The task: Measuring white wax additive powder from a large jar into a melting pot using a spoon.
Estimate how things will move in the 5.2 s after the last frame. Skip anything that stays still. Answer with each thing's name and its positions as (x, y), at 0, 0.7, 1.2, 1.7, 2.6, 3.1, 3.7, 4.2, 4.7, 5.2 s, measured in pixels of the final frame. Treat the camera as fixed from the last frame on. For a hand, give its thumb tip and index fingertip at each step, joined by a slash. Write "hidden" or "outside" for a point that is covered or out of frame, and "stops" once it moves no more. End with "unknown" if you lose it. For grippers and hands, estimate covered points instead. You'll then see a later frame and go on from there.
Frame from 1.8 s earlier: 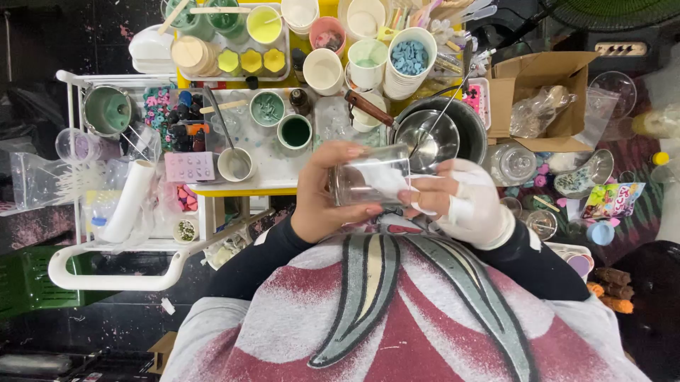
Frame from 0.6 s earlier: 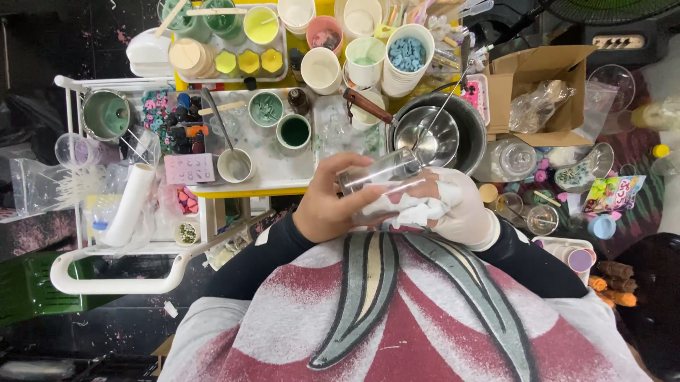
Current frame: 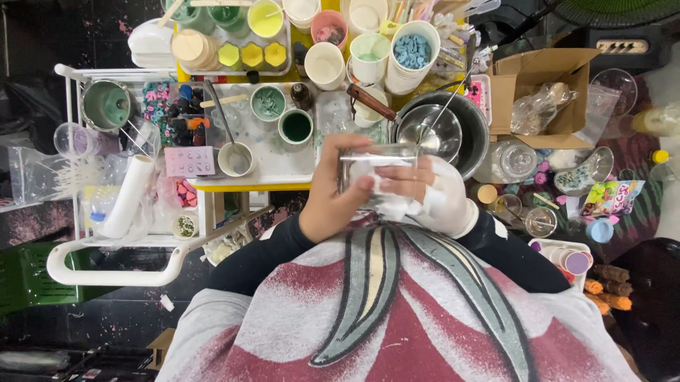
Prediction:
clear glass jar: (378, 174) (383, 169) (374, 170) (360, 158) (373, 162) (390, 167) (388, 173) (397, 177) (382, 175) (387, 195)
crumpled white tissue: (385, 189) (397, 188) (422, 183) (438, 146) (466, 136) (433, 186) (419, 188) (436, 187) (462, 157) (401, 232)
left hand: (372, 180)/(358, 147) (369, 189)/(366, 133) (368, 184)/(363, 168) (375, 187)/(332, 148) (387, 191)/(347, 158) (379, 192)/(394, 190) (389, 206)/(374, 160) (395, 212)/(400, 179) (387, 207)/(366, 158) (377, 181)/(384, 173)
right hand: (382, 204)/(382, 184) (396, 202)/(403, 188) (410, 189)/(407, 181) (437, 154)/(435, 156) (470, 140)/(458, 145) (419, 186)/(413, 173) (407, 200)/(405, 185) (406, 190)/(404, 173) (468, 159)/(445, 161) (389, 219)/(373, 203)

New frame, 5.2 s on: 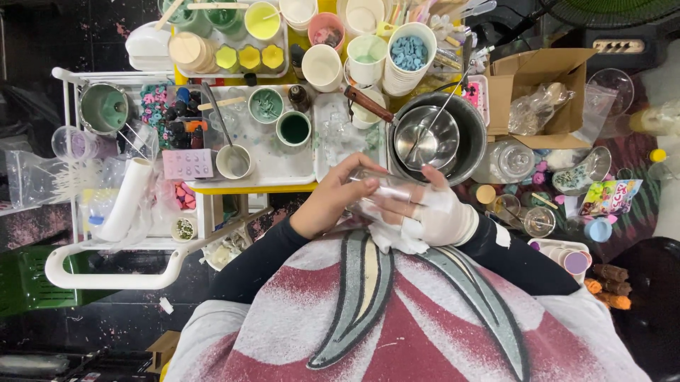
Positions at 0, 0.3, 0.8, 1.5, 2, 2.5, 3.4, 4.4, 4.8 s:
clear glass jar: (385, 196) (379, 186) (380, 178) (380, 171) (378, 172) (377, 168) (362, 177) (381, 187) (380, 177)
crumpled white tissue: (398, 233) (438, 217) (412, 197) (402, 208) (396, 204) (410, 182) (406, 190) (404, 211) (410, 193)
left hand: (375, 182)/(381, 175) (370, 170)/(378, 166) (386, 201)/(368, 155) (374, 171)/(375, 146) (380, 192)/(369, 147) (387, 200)/(370, 151) (365, 211)/(349, 142) (354, 198)/(375, 144) (381, 213)/(370, 126)
right hand: (387, 221)/(371, 205) (398, 214)/(415, 202) (388, 206)/(382, 148) (379, 195)/(372, 188) (378, 202)/(370, 193) (395, 193)/(386, 175) (386, 194)/(378, 187) (388, 233)/(376, 209) (392, 216)/(385, 200)

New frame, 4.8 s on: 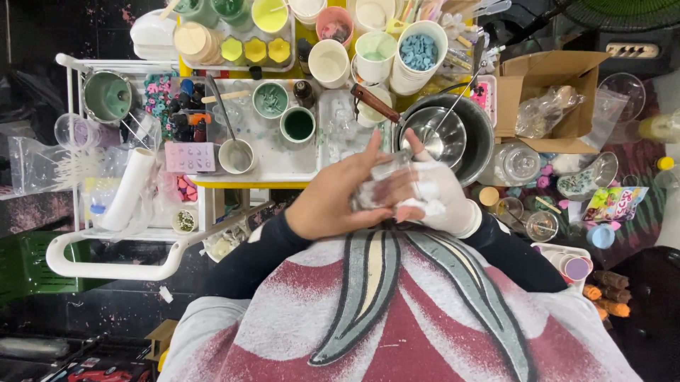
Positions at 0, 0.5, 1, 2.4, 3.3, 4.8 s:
clear glass jar: (387, 183) (381, 152) (389, 193) (290, 163) (293, 158) (293, 158)
crumpled white tissue: (416, 197) (507, 130) (378, 140) (408, 181) (369, 195) (283, 59)
left hand: (386, 216)/(378, 127) (362, 183)/(353, 103) (412, 203)/(383, 164) (311, 167)/(273, 152) (361, 205)/(366, 157) (294, 75)/(284, 81)
right hand: (397, 220)/(390, 203) (560, 134)/(532, 106) (433, 172)/(381, 154) (408, 188)/(418, 173) (357, 203)/(355, 176) (527, 44)/(527, 46)

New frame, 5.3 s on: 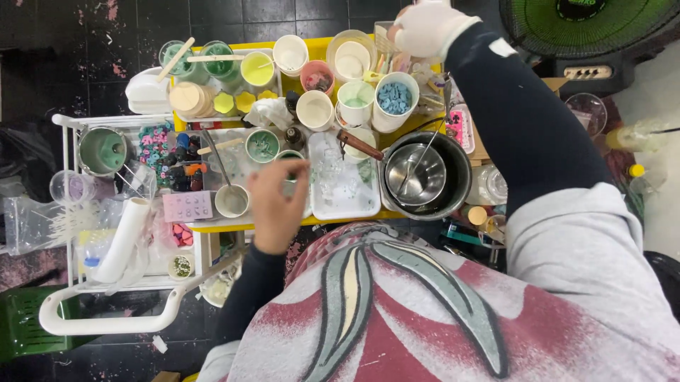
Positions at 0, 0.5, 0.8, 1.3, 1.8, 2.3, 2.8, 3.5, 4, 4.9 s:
white sticker sheet: hidden (389, 26) (405, 39) (395, 217) (390, 216) (372, 214) (370, 219) (374, 219) (370, 220) (399, 25)
small white adhesive dot: hidden hidden hidden hidden hidden hidden hidden hidden (389, 222) (451, 223)
left hand: (305, 174)/(305, 166) (326, 188)/(329, 180) (329, 179)/(327, 170) (399, 219)/(396, 166) (392, 213)/(384, 165) (376, 210)/(365, 161) (372, 212)/(360, 167) (377, 219)/(369, 168) (370, 207)/(362, 166) (384, 15)/(383, 8)
right hand: (401, 37)/(400, 35) (401, 21)/(406, 25) (435, 36)/(434, 25) (421, 215)/(413, 207) (405, 223)/(409, 211) (392, 212)/(397, 208) (391, 217)/(395, 214) (391, 219)/(397, 216) (393, 219)/(398, 220) (449, 226)/(463, 223)

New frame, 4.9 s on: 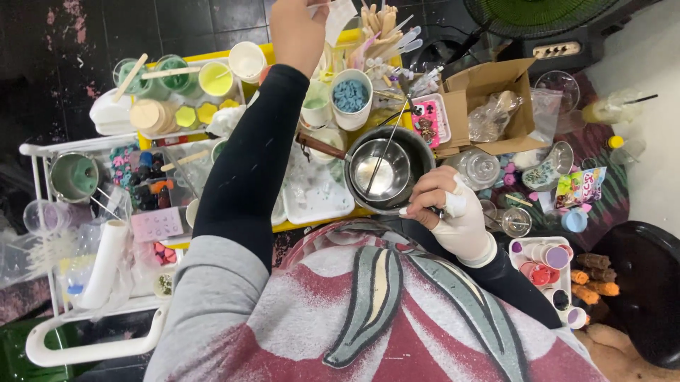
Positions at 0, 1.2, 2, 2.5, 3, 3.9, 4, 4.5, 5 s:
clear glass jar: hidden hidden (249, 212) (250, 236) (302, 231) (316, 235) (318, 233) (322, 241) (318, 242)
white sticker sheet: (338, 17) (339, 43) hidden hidden hidden hidden hidden hidden hidden
small white adhesive dot: (404, 212) (386, 218) (301, 261) (316, 248) (329, 245) (315, 236) (314, 237) hidden hidden
left hand: (325, 9)/(323, 1) (284, 115)/(272, 77) (280, 217)/(220, 206) (272, 224)/(233, 226) (323, 230)/(285, 204) (333, 233)/(303, 207) (334, 236)/(305, 206) (334, 240)/(312, 213) (333, 238)/(308, 216)
right hand: (403, 216)/(415, 211) (391, 222)/(398, 214) (311, 261)/(306, 254) (324, 247)/(323, 241) (338, 247)/(341, 244) (319, 269)/(321, 234) (317, 293)/(321, 229) (322, 287)/(331, 247) (317, 281)/(326, 241)

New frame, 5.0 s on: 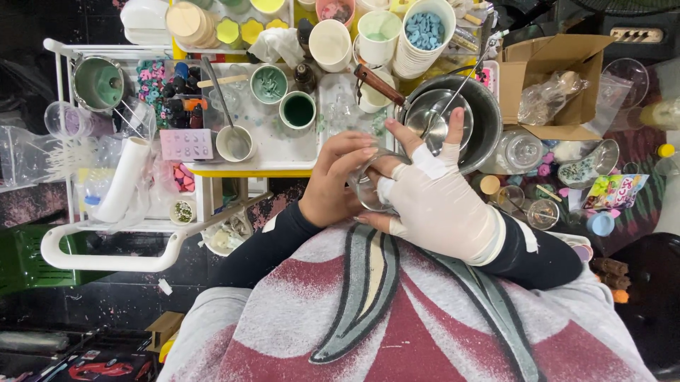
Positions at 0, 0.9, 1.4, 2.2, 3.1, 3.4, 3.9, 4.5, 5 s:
clear glass jar: (377, 183) (377, 175) (368, 172) (375, 169) (374, 158) (373, 161) (368, 159) (366, 156) (365, 153)
left hand: (384, 185)/(370, 152) (385, 180)/(372, 143) (382, 178)/(363, 142) (382, 174)/(369, 143) (385, 172)/(365, 130) (382, 168)/(365, 134) (375, 166)/(362, 132) (368, 162)/(359, 130) (371, 161)/(360, 126)
right hand: (367, 225)/(381, 185) (364, 211)/(379, 183) (362, 206)/(372, 163) (362, 204)/(375, 171) (359, 206)/(372, 165) (357, 213)/(372, 168) (358, 208)/(364, 170) (361, 202)/(361, 167) (352, 206)/(352, 163)

